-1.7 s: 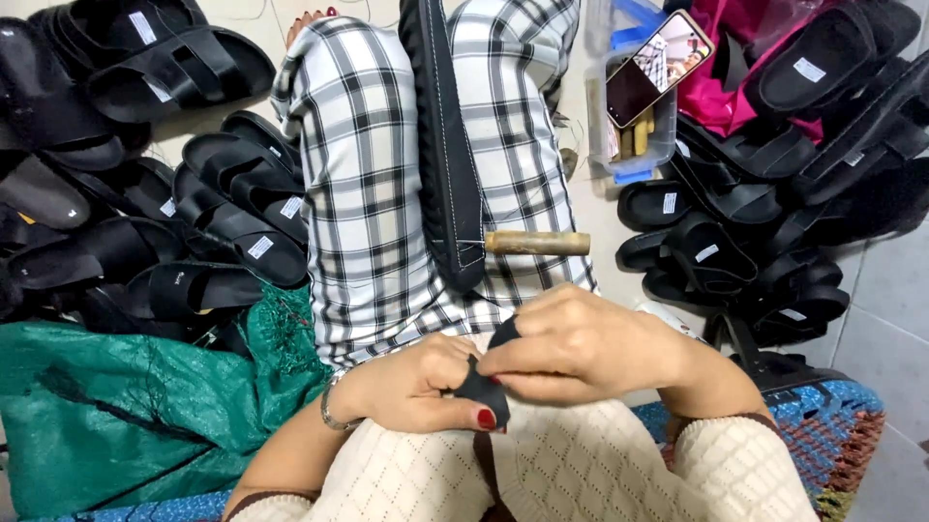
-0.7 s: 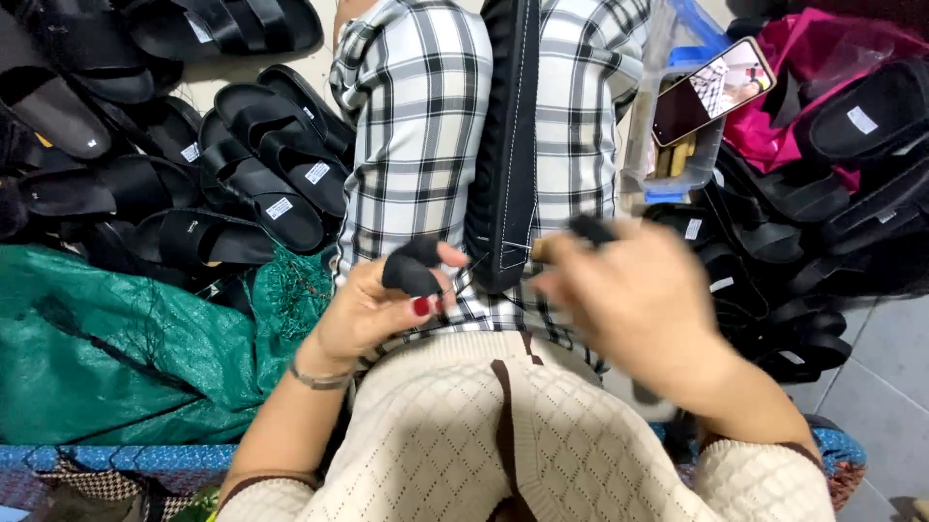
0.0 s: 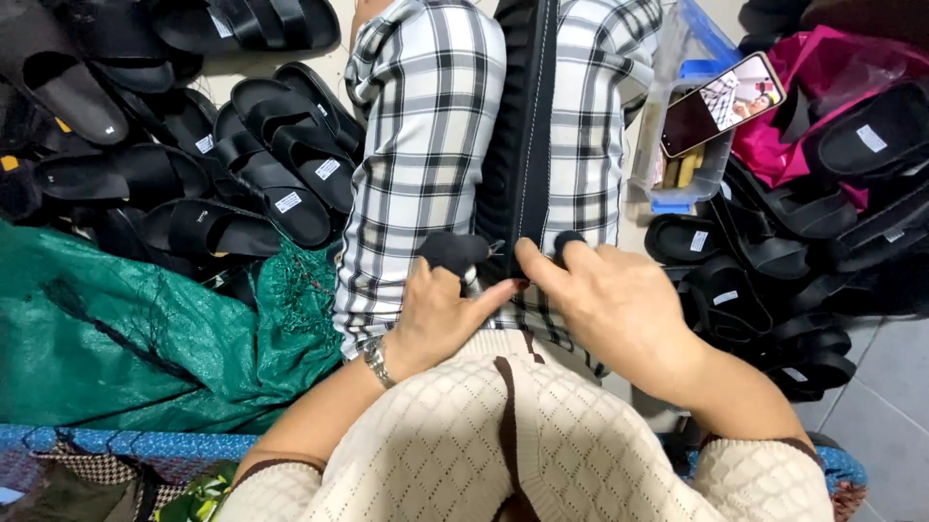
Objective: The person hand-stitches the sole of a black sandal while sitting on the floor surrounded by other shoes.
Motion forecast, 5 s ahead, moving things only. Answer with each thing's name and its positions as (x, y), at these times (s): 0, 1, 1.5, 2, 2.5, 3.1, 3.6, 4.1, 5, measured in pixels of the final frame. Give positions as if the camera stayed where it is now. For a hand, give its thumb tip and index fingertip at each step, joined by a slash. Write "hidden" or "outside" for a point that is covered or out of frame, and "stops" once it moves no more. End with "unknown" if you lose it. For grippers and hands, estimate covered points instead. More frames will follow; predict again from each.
wooden-handled stitching awl: (563, 258) (588, 269) (623, 284) (828, 266) (616, 266) (619, 207) (583, 253) (582, 246) (577, 241)
white stitching thread: (493, 249) (497, 253) (499, 254) (522, 254) (514, 254) (539, 240) (494, 252) stops
left hand: (516, 280)/(480, 250) (521, 277)/(481, 263) (482, 270)/(470, 250) (375, 213)/(362, 195) (468, 329)/(486, 311) (436, 312)/(397, 339) (480, 286)/(469, 158) (500, 295)/(507, 170) (484, 277)/(464, 228)
right hand: (563, 268)/(528, 244) (584, 278)/(586, 265) (596, 260)/(587, 255) (761, 216)/(768, 186) (559, 277)/(556, 282) (584, 190)/(583, 192) (573, 270)/(535, 236) (577, 268)/(530, 233) (557, 249)/(549, 223)

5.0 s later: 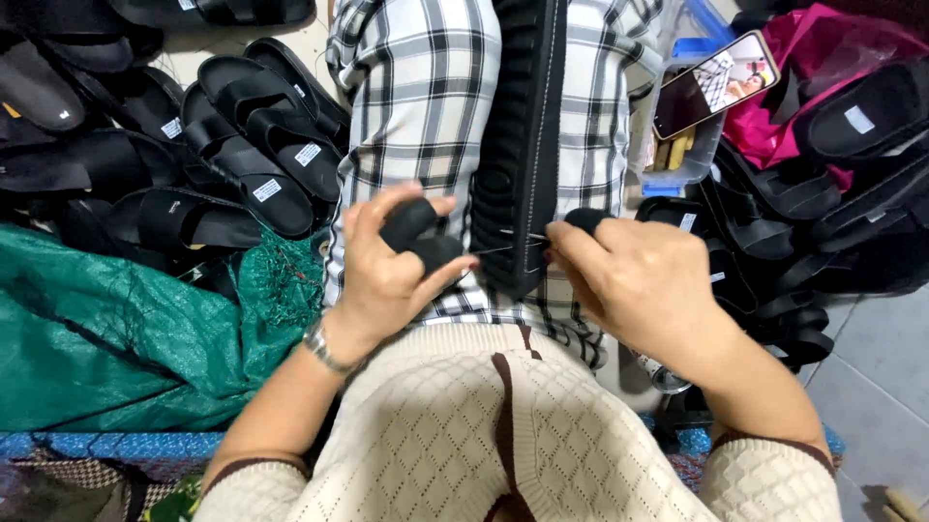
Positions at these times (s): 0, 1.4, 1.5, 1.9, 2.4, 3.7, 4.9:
wooden-handled stitching awl: (581, 242) (687, 305) (646, 291) (623, 286) (596, 295) (588, 274) (620, 210)
white stitching thread: (493, 249) (525, 253) (529, 255) (532, 256) (530, 254) (507, 243) (550, 229)
left hand: (483, 277)/(463, 226) (522, 286)/(496, 193) (524, 286)/(499, 192) (527, 287)/(500, 193) (537, 292)/(505, 197) (447, 241)/(446, 231) (488, 269)/(444, 273)
right hand: (560, 249)/(552, 223) (625, 338)/(622, 339) (599, 328)/(599, 314) (578, 311)/(581, 306) (580, 310)/(580, 300) (572, 237)/(553, 215) (576, 197)/(571, 210)

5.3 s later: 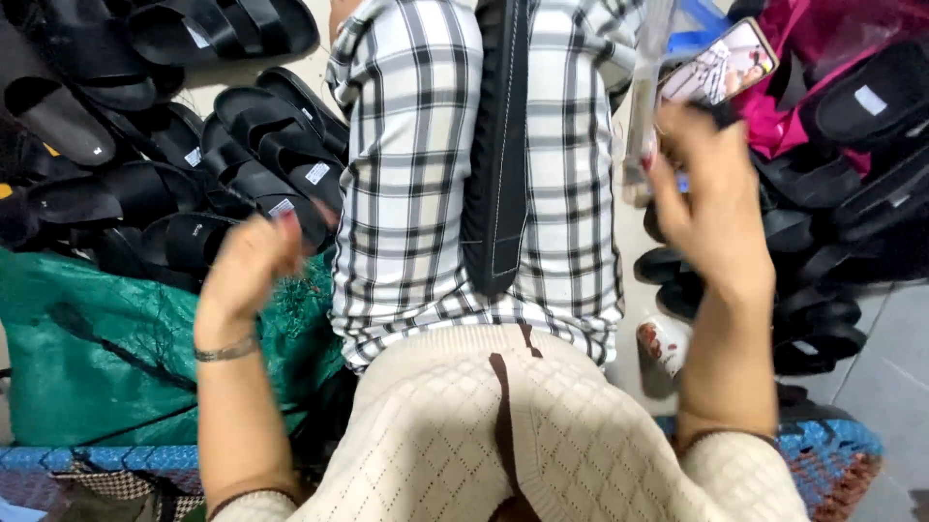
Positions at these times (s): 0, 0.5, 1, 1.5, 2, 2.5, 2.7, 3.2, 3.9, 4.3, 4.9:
wooden-handled stitching awl: (679, 157) (574, 240) (564, 238) (550, 241) (558, 246) (580, 269) (613, 276) (571, 261) (568, 264) (802, 252) (605, 201)
white stitching thread: (496, 241) (477, 244) (481, 243) (485, 242) (490, 240) (497, 239) (500, 239) (505, 237) (512, 235) (498, 234) (505, 239)
left hand: (320, 253)/(332, 261) (471, 292)/(468, 159) (500, 280)/(489, 164) (499, 282)/(491, 174) (456, 277)/(468, 261) (510, 272)/(473, 239) (479, 276)/(424, 211) (516, 288)/(485, 197) (451, 261)/(441, 231) (307, 225)/(296, 206) (475, 266)/(442, 255)
right hand: (648, 168)/(650, 122) (562, 257)/(518, 227) (565, 262)/(514, 221) (542, 257)/(510, 228) (538, 250)/(541, 242) (580, 275)/(538, 251) (586, 285)/(565, 233) (551, 276)/(545, 278) (567, 225)/(557, 217) (791, 204)/(810, 173) (567, 211)/(560, 221)

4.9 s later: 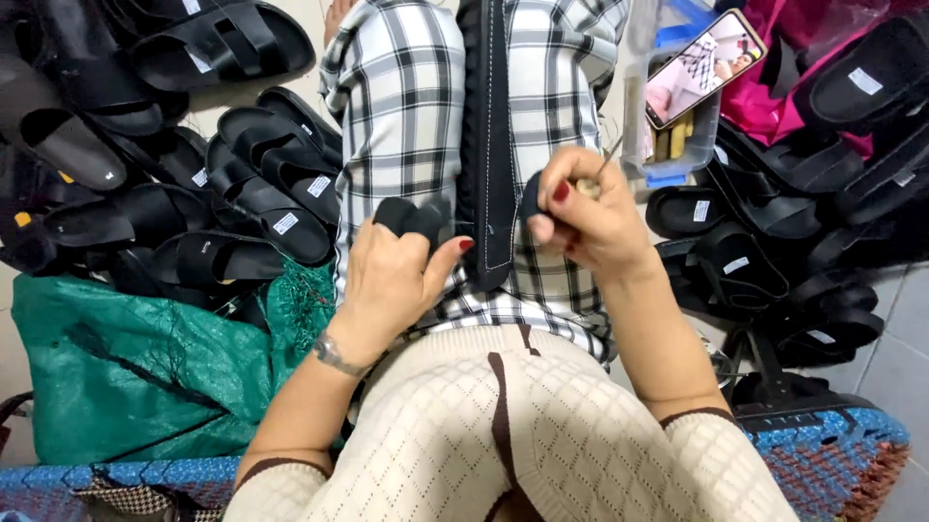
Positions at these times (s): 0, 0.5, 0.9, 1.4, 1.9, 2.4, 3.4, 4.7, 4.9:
black sandal with white stitching: (486, 145) (484, 150) (479, 167) (487, 174) (488, 175) (488, 171) (482, 174) (482, 181) (492, 171)
wooden-handled stitching awl: (589, 184) (528, 194) (497, 236) (699, 222) (549, 254) (544, 250) (532, 254) (585, 294) (554, 277)
white stitching thread: (496, 229) hidden hidden hidden hidden hidden hidden (485, 273) (489, 272)
left hand: (469, 258)/(437, 250) (480, 289)/(439, 250) (496, 306)/(463, 285) (265, 240)/(247, 254) (470, 306)/(466, 183) (479, 303)/(472, 180) (440, 311)/(442, 301) (481, 305)/(435, 245) (526, 314)/(467, 228)
right hand: (553, 196)/(548, 207) (478, 187)/(534, 105) (468, 231)/(510, 135) (668, 221)/(671, 165) (552, 279)/(502, 243) (550, 273)/(497, 241) (519, 261)/(511, 248) (548, 297)/(533, 245) (519, 282)/(512, 275)

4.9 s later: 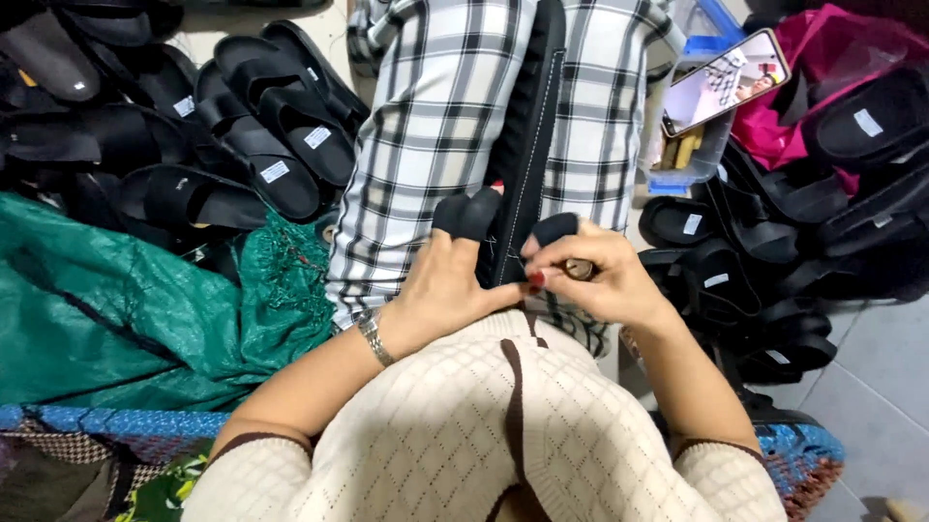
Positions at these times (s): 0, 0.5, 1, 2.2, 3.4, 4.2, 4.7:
wooden-handled stitching awl: (576, 268) (566, 273) (897, 236) (592, 247) (558, 240) (563, 241) (596, 268)
white stitching thread: (510, 255) (515, 255) (509, 241) hidden hidden (499, 235) (511, 235)
left hand: (538, 303)/(489, 208) (512, 303)/(484, 208) (295, 194)/(267, 203) (288, 155)/(249, 167) (500, 285)/(511, 162) (489, 261)/(488, 233) (502, 271)/(461, 220)
right hand: (538, 270)/(534, 261) (574, 271)/(573, 270) (913, 184)/(895, 198) (586, 252)/(562, 207) (545, 257)/(520, 222) (541, 245)/(540, 235) (553, 275)/(553, 238)

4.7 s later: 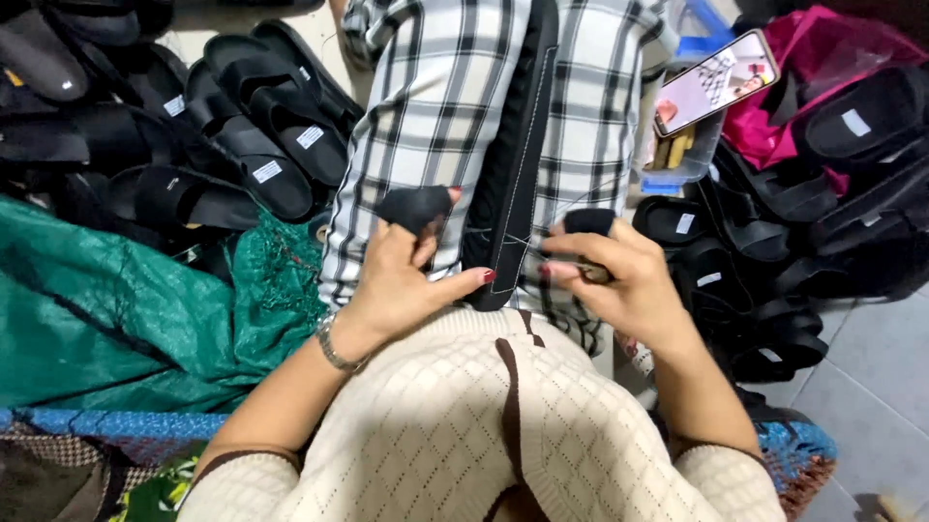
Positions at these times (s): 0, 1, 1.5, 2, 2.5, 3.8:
black sandal with white stitching: (512, 157) (508, 165) (508, 165) (508, 165) (507, 183) (508, 173)
wooden-handled stitching awl: (592, 271) (908, 223) (618, 247) (599, 191) (546, 219) (561, 245)
left hand: (499, 275)/(459, 223) (299, 188)/(275, 205) (481, 304)/(492, 317) (459, 301)/(427, 328) (497, 318)/(453, 274) (485, 295)/(503, 170)
right hand: (550, 279)/(550, 242) (911, 187)/(905, 194) (558, 269)/(551, 274) (565, 159)/(567, 163) (519, 211)/(565, 123) (564, 271)/(521, 226)

